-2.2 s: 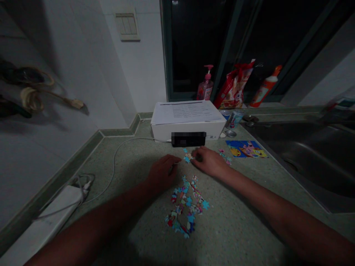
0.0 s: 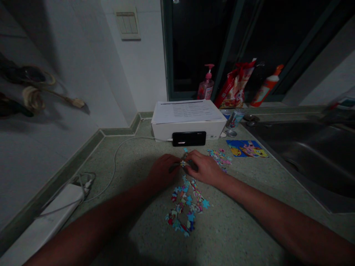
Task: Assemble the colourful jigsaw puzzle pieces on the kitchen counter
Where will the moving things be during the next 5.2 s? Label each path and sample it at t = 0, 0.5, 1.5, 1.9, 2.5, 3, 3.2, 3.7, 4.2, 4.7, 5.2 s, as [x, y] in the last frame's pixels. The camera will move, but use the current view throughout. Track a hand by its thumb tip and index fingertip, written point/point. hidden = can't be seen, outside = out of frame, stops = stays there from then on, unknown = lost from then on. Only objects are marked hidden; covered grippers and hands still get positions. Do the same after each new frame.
orange patterned jigsaw piece: hidden hidden [190, 154] [190, 154] [189, 155] [183, 163] [182, 164] [182, 162] hidden hidden hidden
right hand: [188, 167]/[185, 163] [188, 167]/[183, 160] [219, 152]/[217, 152] [200, 155]/[197, 153] [190, 155]/[189, 156] [183, 164]/[183, 168] [184, 164]/[183, 169] [185, 165]/[182, 161] [219, 152]/[218, 152] [193, 158]/[191, 155] [195, 154]/[196, 157]

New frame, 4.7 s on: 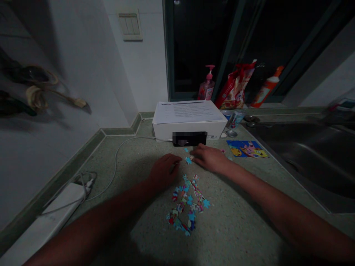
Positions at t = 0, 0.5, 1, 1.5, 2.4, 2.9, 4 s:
yellow and pink jigsaw piece: [192, 158] [191, 158] [185, 164] [183, 162] [211, 151] hidden hidden
right hand: [194, 158]/[191, 155] [195, 154]/[196, 157] [188, 163]/[189, 167] [187, 159]/[184, 162] [209, 153]/[209, 153] [214, 148]/[223, 154] [190, 166]/[186, 165]

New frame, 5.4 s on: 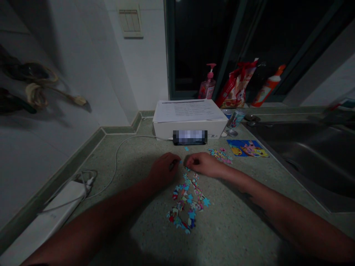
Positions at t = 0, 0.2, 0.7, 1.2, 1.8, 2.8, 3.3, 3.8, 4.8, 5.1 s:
pile of colourful jigsaw pieces: [187, 203] [187, 203] [187, 203] [187, 203] [187, 200] [187, 200] [186, 200] [187, 201] [193, 195] [191, 190]
left hand: [175, 163]/[182, 163] [175, 164]/[183, 163] [176, 164]/[181, 164] [175, 164]/[182, 164] [177, 168]/[183, 168] [175, 170]/[182, 171] [175, 170]/[182, 170] [183, 196]/[186, 174] [192, 221]/[195, 187] [189, 206]/[194, 184]
right hand: [190, 167]/[186, 168] [187, 165]/[184, 163] [187, 159]/[184, 160] [187, 161]/[181, 159] [192, 166]/[183, 165] [193, 170]/[183, 172] [191, 171]/[182, 173] [197, 197]/[189, 177] [197, 187]/[185, 172] [195, 192]/[186, 170]

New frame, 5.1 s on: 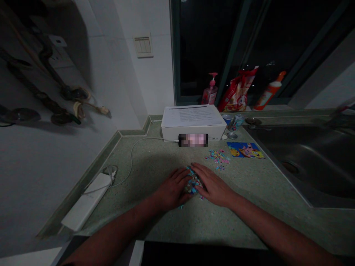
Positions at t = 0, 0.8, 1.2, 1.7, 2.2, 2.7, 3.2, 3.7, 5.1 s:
left hand: [191, 196]/[195, 180] [194, 200]/[197, 177] [196, 192]/[198, 173] [191, 189]/[196, 177] [190, 186]/[194, 176] [191, 187]/[195, 177] [191, 188]/[195, 177] [191, 188]/[195, 178] [187, 181]/[191, 176]
right hand: [196, 186]/[189, 168] [193, 195]/[185, 174] [203, 167]/[198, 156] [205, 168]/[202, 156] [207, 167]/[204, 156] [206, 166]/[201, 157] [212, 163]/[209, 159] [213, 159]/[210, 153] [202, 173]/[197, 171]

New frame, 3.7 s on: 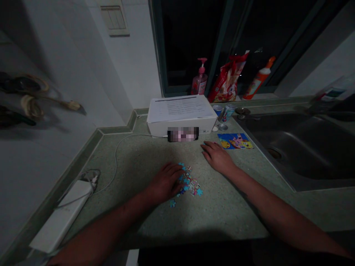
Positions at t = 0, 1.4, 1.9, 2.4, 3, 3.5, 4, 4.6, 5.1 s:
pile of colourful jigsaw pieces: [189, 183] [187, 183] [187, 182] [188, 185] [188, 186] [187, 187] [185, 187] stops
left hand: [183, 184]/[186, 174] [179, 178]/[182, 172] [180, 181]/[184, 172] [183, 185]/[186, 174] [181, 183]/[185, 176] [178, 179]/[183, 175] [174, 173]/[177, 174] [175, 174]/[177, 176] [173, 178]/[176, 178]
right hand: [204, 152]/[201, 146] [193, 168]/[188, 167] [193, 169]/[188, 168] [193, 172]/[187, 170] [190, 177]/[184, 171] [191, 174]/[186, 172] [186, 170]/[180, 170] [188, 167]/[183, 167] [188, 167]/[183, 167]

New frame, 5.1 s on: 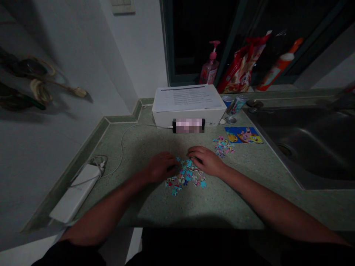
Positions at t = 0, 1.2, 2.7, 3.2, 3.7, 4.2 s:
light blue jigsaw piece: [179, 159] [179, 159] [179, 159] [179, 155] [186, 144] [187, 143]
left hand: [176, 168]/[179, 168] [174, 161]/[179, 159] [171, 158]/[174, 159] [169, 158]/[175, 157] [172, 158]/[176, 157] [172, 159]/[176, 158]
right hand: [192, 158]/[186, 158] [196, 155]/[188, 155] [191, 159]/[186, 159] [183, 168]/[177, 163] [190, 154]/[184, 150] [191, 153]/[186, 148]

